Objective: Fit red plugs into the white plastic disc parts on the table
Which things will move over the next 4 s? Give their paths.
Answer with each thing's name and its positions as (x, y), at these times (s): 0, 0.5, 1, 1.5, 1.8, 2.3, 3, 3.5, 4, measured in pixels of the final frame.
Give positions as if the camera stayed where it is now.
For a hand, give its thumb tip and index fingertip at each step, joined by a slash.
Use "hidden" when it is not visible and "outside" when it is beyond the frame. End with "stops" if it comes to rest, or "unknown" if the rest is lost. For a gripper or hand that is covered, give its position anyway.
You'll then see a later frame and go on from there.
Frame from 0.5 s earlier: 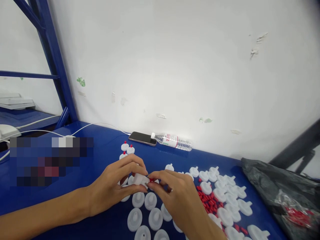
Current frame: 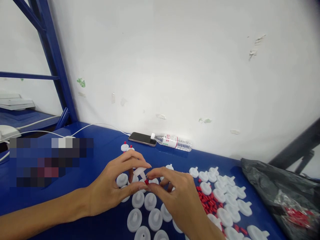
white plastic disc with stem: (140, 171) (146, 172) (148, 170) (148, 176) (148, 178) (148, 179) (148, 180) (132, 153) (127, 162)
small red plug: (147, 181) (146, 182) (147, 182) (147, 189) (147, 192) (147, 194) (148, 190) (135, 147) hidden
left hand: (145, 183)/(151, 169) (146, 196)/(152, 159) (149, 193)/(156, 163) (147, 200)/(155, 169) (147, 203)/(157, 171) (145, 208)/(155, 171) (143, 193)/(155, 170) (133, 156)/(134, 151) (127, 166)/(126, 167)
right hand: (148, 184)/(146, 179) (145, 187)/(148, 162) (148, 188)/(151, 164) (144, 196)/(140, 172) (144, 198)/(140, 181) (142, 203)/(139, 181) (141, 200)/(142, 173) (160, 171)/(154, 165) (159, 173)/(151, 173)

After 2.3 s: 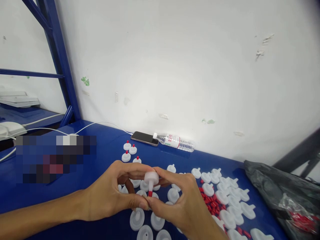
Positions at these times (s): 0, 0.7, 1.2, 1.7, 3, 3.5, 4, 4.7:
white plastic disc with stem: (151, 179) (151, 179) (135, 153) (130, 161) (133, 164) stops
small red plug: (150, 193) (151, 189) (138, 147) hidden (133, 160) stops
white plastic disc with stem: (125, 179) (125, 179) (125, 179) (125, 179) (125, 179) (128, 176) (132, 173) (141, 168)
left hand: (149, 207)/(158, 171) (146, 193)/(159, 170) (136, 155)/(137, 150) (130, 165)/(129, 166) (131, 163)/(123, 168) (125, 181)/(126, 175) unknown
right hand: (146, 202)/(143, 180) (145, 199)/(145, 172) (164, 170)/(157, 165) (162, 173)/(154, 172) (182, 158)/(178, 159) (209, 181)/(205, 181) (208, 184)/(202, 187) (159, 178)/(159, 175)

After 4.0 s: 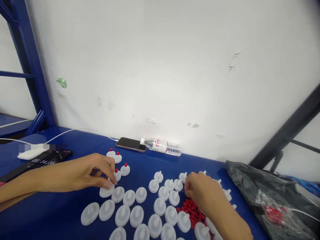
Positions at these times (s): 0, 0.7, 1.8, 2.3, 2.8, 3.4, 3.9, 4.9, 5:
white plastic disc with stem: (108, 191) (116, 187) (128, 188) (129, 196) (130, 196) (119, 176) (123, 180) (126, 169) (126, 169)
small red plug: hidden (144, 187) (130, 199) (127, 213) (132, 202) (122, 168) (123, 167) (126, 164) (126, 164)
right hand: (195, 189)/(190, 193) (143, 190)/(143, 187) (131, 204)/(138, 164) (125, 222)/(129, 183) (125, 208)/(129, 187) (152, 175)/(143, 171) (149, 181)/(139, 178) (183, 170)/(180, 175) (187, 178)/(186, 183)

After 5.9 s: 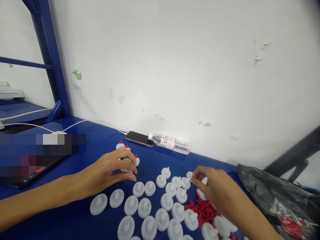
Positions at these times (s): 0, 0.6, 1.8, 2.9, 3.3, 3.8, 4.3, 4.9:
white plastic disc with stem: (125, 167) (130, 165) (140, 180) (132, 168) (130, 159) (131, 171) (132, 176) (132, 176)
small red plug: hidden (161, 171) hidden hidden hidden hidden (133, 170) (133, 170)
left hand: (134, 175)/(137, 175) (134, 174)/(141, 155) (141, 192)/(149, 177) (137, 175)/(142, 166) (137, 162)/(138, 159) (137, 168)/(138, 175) (134, 169)/(139, 170) (124, 196)/(116, 200)
right hand: (197, 178)/(194, 183) (163, 173)/(159, 173) (143, 191)/(137, 192) (160, 175)/(158, 172) (162, 175)/(158, 173) (180, 160)/(178, 161) (187, 170)/(184, 170) (205, 193)/(202, 194)

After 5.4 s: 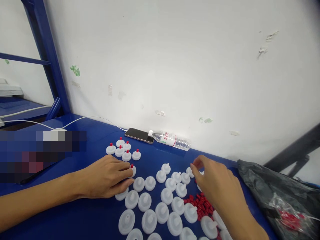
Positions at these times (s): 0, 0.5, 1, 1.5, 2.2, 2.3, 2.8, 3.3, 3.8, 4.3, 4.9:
white plastic disc with stem: hidden hidden hidden hidden (124, 155) (126, 156) (127, 168) (130, 179) (132, 180) (134, 180) (132, 156)
small red plug: hidden (185, 159) (180, 162) (178, 162) (173, 165) (173, 165) (148, 177) hidden hidden hidden (131, 167)
left hand: (130, 178)/(126, 182) (130, 176)/(130, 184) (127, 165)/(121, 179) (128, 156)/(129, 172) (127, 157)/(133, 153) (130, 157)/(135, 152) (131, 170)/(141, 158) (134, 182)/(146, 167) (135, 185)/(147, 166) (134, 193)/(144, 177) (133, 172)/(139, 153)
right hand: (197, 165)/(196, 169) (189, 161)/(189, 164) (183, 164)/(183, 167) (179, 164)/(181, 168) (175, 169)/(176, 172) (174, 168)/(175, 171) (154, 178)/(150, 178) (147, 184)/(140, 186) (149, 183)/(139, 184) (144, 189)/(133, 192) (156, 179)/(140, 172)

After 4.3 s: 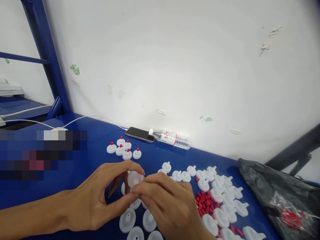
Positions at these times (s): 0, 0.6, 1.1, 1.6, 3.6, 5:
white plastic disc with stem: (135, 179) (133, 155) (132, 152) (134, 154) (144, 161) (144, 161)
small red plug: hidden (132, 166) (131, 162) (132, 161) (145, 156) (145, 156)
white plastic disc with stem: (125, 190) (125, 190) (125, 190) (125, 190) (132, 181) (141, 177)
left hand: (135, 191)/(145, 176) (134, 170)/(139, 152) (134, 164)/(136, 151) (137, 163)/(140, 151) (130, 186)/(136, 179) (141, 187)/(154, 168)
right hand: (145, 188)/(134, 190) (157, 178)/(141, 170) (162, 173)/(150, 168) (161, 173)/(150, 169) (206, 186)/(203, 190) (139, 190)/(136, 189)

